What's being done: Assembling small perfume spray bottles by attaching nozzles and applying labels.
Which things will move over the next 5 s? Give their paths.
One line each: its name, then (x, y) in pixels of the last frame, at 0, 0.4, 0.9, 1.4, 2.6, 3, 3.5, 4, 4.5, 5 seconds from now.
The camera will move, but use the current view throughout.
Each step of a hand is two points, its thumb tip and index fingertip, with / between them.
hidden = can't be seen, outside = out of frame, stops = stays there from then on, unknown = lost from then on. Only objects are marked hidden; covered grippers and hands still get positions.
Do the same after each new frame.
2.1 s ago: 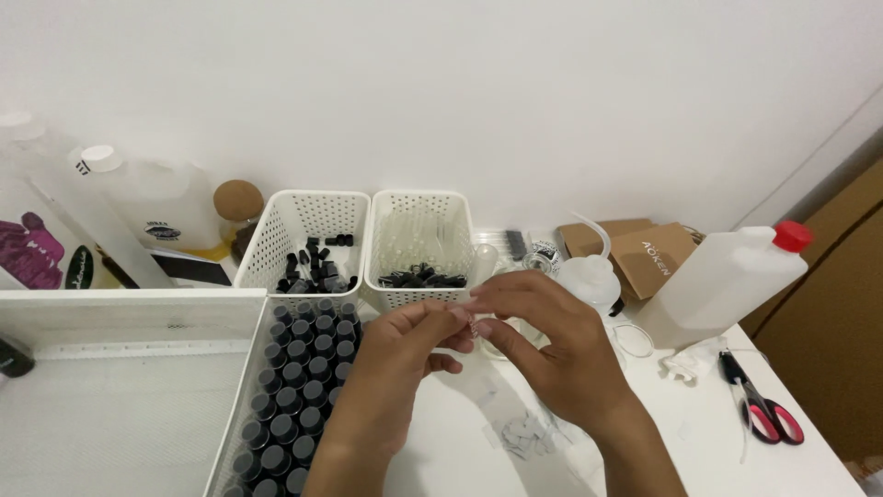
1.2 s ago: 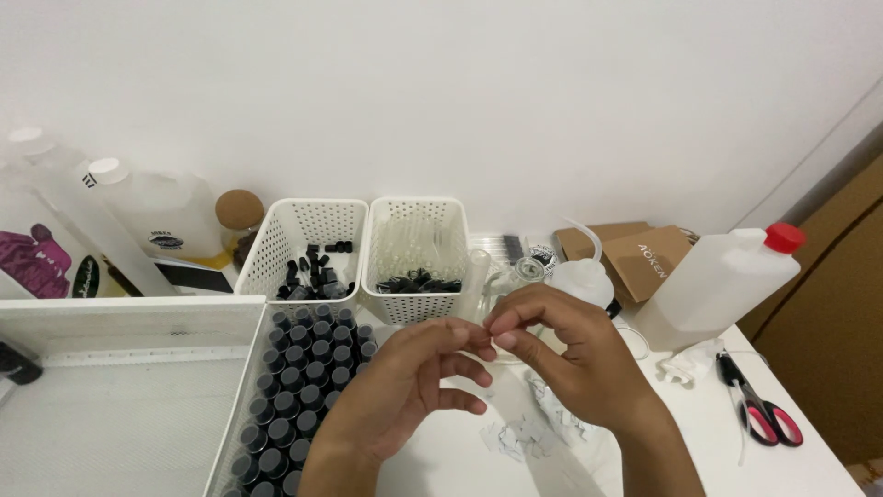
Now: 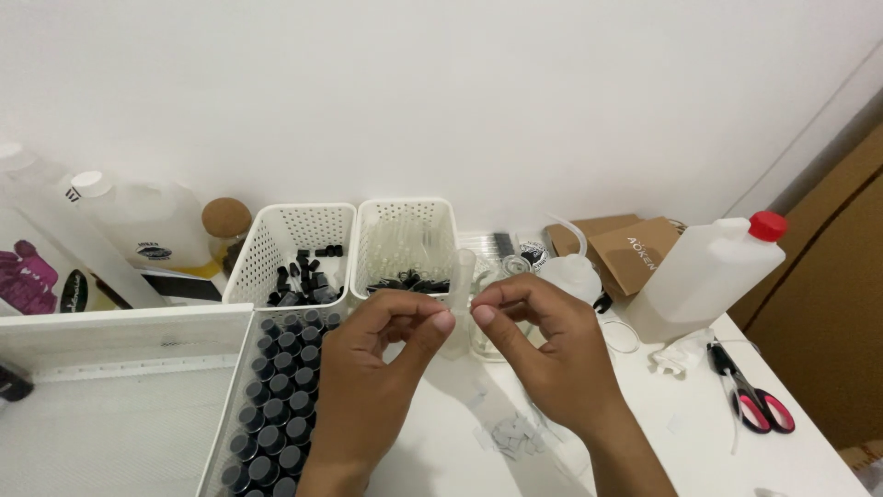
black spray bottle: hidden hidden hidden hidden (433, 263) (405, 261) (410, 263) (429, 270) (447, 274) (448, 275)
clear label with white lettering: (464, 313) (463, 313) (492, 295) (498, 291) (483, 277) (479, 276) (430, 292) (437, 298) (451, 304) (456, 303)
left hand: (445, 317)/(443, 317) (449, 316)/(448, 316) (377, 328)/(370, 318) (347, 316)/(351, 314) (406, 275)/(443, 263) (383, 271)/(419, 262) (371, 275)/(421, 258) (410, 284)/(437, 272) (430, 294)/(452, 283) (437, 295)/(454, 282)
right hand: (478, 313)/(477, 309) (477, 311)/(477, 312) (508, 287)/(506, 288) (512, 284)/(509, 285) (490, 280)/(493, 288) (486, 279)/(483, 289) (450, 289)/(450, 308) (453, 299)/(451, 311) (464, 301)/(463, 317) (464, 299)/(464, 316)

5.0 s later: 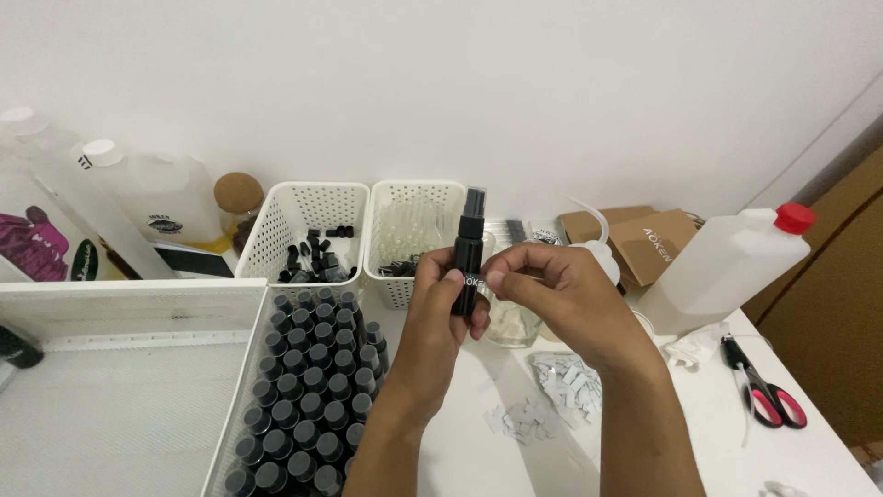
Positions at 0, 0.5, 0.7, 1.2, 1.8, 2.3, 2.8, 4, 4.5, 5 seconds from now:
black spray bottle: (468, 254) (470, 247) (472, 243) (460, 239) (466, 242) (438, 243) (484, 242) (405, 308) (54, 332) (54, 336)
left hand: (456, 274)/(473, 262) (456, 267)/(478, 261) (457, 266)/(482, 255) (449, 263)/(477, 252) (446, 265)/(478, 262) (439, 256)/(478, 248) (464, 264)/(473, 213) (435, 285)/(416, 278) (51, 336)/(40, 314) (12, 337)/(36, 312)
right hand: (487, 277)/(486, 294) (490, 269)/(492, 286) (490, 265)/(494, 281) (511, 242)/(505, 236) (502, 252)/(483, 241) (556, 221)/(498, 237) (490, 243)/(476, 229) (439, 313)/(435, 265) (530, 277)/(485, 236) (592, 244)/(557, 207)

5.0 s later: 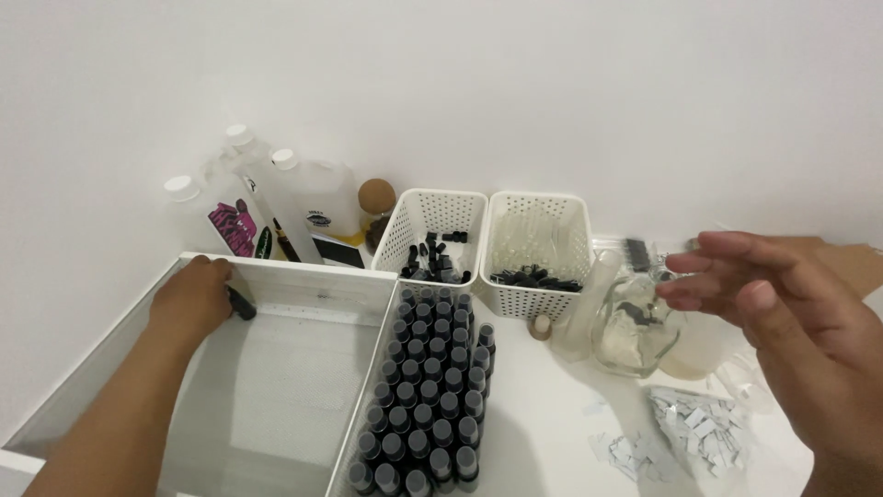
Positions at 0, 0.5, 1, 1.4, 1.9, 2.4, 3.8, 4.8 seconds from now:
black spray bottle: (239, 302) (221, 307) (251, 311) stops
white backing paper strip: (595, 407) (595, 407) (595, 407) (595, 407) (613, 402) (629, 398) (649, 300) (647, 308)
left hand: (214, 299)/(229, 282) (204, 291)/(213, 272) (557, 493)/(548, 459) (513, 401)/(513, 375) (504, 361)/(503, 335) (572, 461)/(581, 452) (633, 310)/(633, 295) (627, 315)/(632, 314)
right hand: (752, 286)/(708, 240) (758, 285)/(720, 243) (804, 296)/(761, 254) (755, 317)/(727, 286) (605, 414)/(588, 394) (629, 419)/(626, 414) (668, 308)/(663, 300) (663, 320)/(667, 298)

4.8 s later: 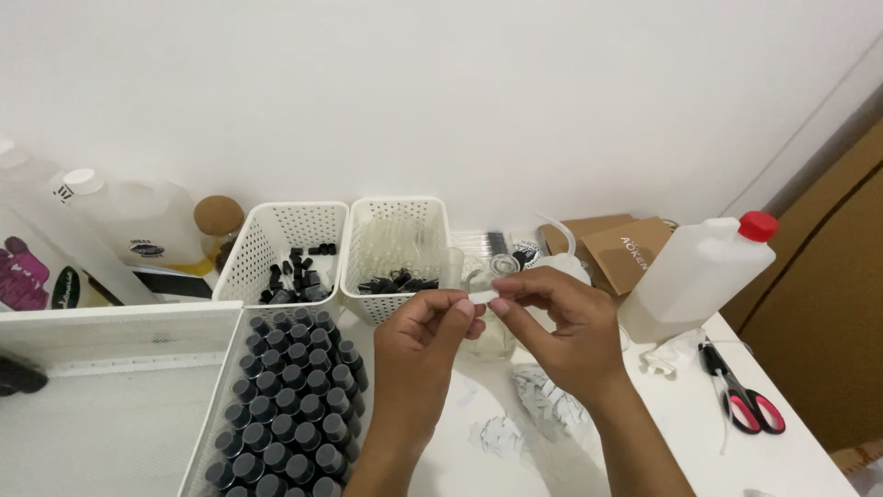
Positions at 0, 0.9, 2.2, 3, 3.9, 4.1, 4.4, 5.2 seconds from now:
clear label with white lettering: hidden hidden hidden hidden (433, 279) (436, 279) (460, 270) (448, 279)
white backing paper strip: (483, 295) (467, 388) hidden hidden hidden hidden hidden (453, 391)
left hand: (467, 305)/(474, 303) (464, 311)/(470, 308) (457, 307)/(466, 304) (441, 301)/(449, 300) (428, 283)/(429, 276) (427, 283)/(437, 281) (453, 294)/(459, 271) (439, 293)/(443, 286)
right hand: (497, 305)/(498, 284) (490, 380)/(486, 395) (469, 419)/(480, 424) (471, 406)/(453, 402) (440, 294)/(438, 283) (440, 290)/(442, 281) (468, 276)/(467, 274) (460, 291)/(452, 288)

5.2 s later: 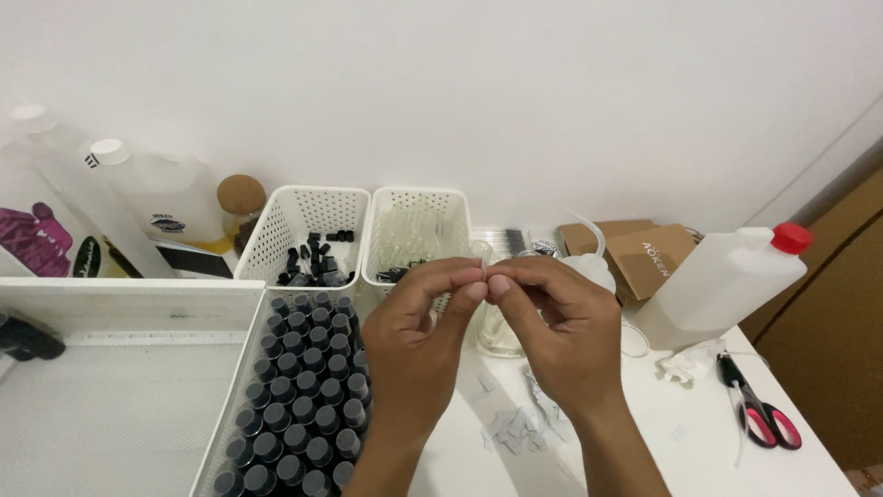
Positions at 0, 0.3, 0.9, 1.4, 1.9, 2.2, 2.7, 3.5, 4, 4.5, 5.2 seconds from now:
clear label with white lettering: (484, 269) (490, 264) (494, 264) (494, 264) (496, 263) (497, 263) (498, 263) (498, 264) (499, 265) (496, 270) (523, 290)
left hand: (476, 283)/(480, 276) (485, 286)/(491, 274) (463, 293)/(493, 271) (471, 289)/(491, 271) (466, 293)/(492, 269) (470, 293)/(492, 267) (471, 294)/(494, 270) (470, 295)/(493, 270) (467, 296)/(495, 270) (478, 294)/(493, 274) (452, 304)/(455, 303)
right hand: (495, 282)/(487, 280) (498, 282)/(498, 274) (501, 278)/(498, 278) (502, 278)/(497, 274) (504, 278)/(498, 275) (506, 279)/(501, 274) (507, 280)/(502, 276) (507, 280)/(499, 276) (508, 280)/(501, 276) (504, 281)/(502, 284) (537, 289)/(535, 293)

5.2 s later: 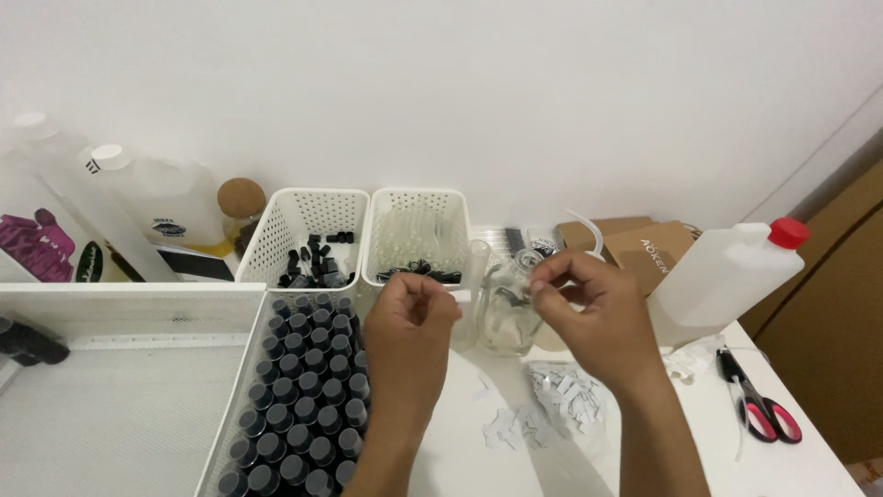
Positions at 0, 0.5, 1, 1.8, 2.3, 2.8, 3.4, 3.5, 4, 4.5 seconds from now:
black spray bottle: hidden hidden hidden hidden hidden hidden hidden hidden (473, 284) (464, 237)
clear label with white lettering: (521, 289) (528, 292) (525, 283) (503, 282) (487, 297) (527, 265) (553, 264) (557, 264) hidden hidden
white backing paper strip: (459, 295) hidden hidden (482, 394) (482, 394) (482, 394) (482, 394) (482, 394) hidden hidden
left hand: (451, 303)/(454, 302) (486, 361)/(493, 371) (476, 299)/(491, 326) (459, 290)/(465, 308) (471, 306)/(466, 317) (387, 315)/(386, 320) (350, 334)/(363, 340) (347, 336)/(362, 334) (439, 241)/(439, 239) (466, 277)/(472, 252)
right hand: (535, 287)/(533, 291) (543, 292)/(542, 299) (542, 278)/(538, 284) (521, 282)/(515, 286) (499, 296)/(501, 303) (544, 277)/(540, 274) (571, 274)/(570, 269) (576, 273)/(573, 268) (487, 313)/(525, 241) (479, 282)/(540, 232)

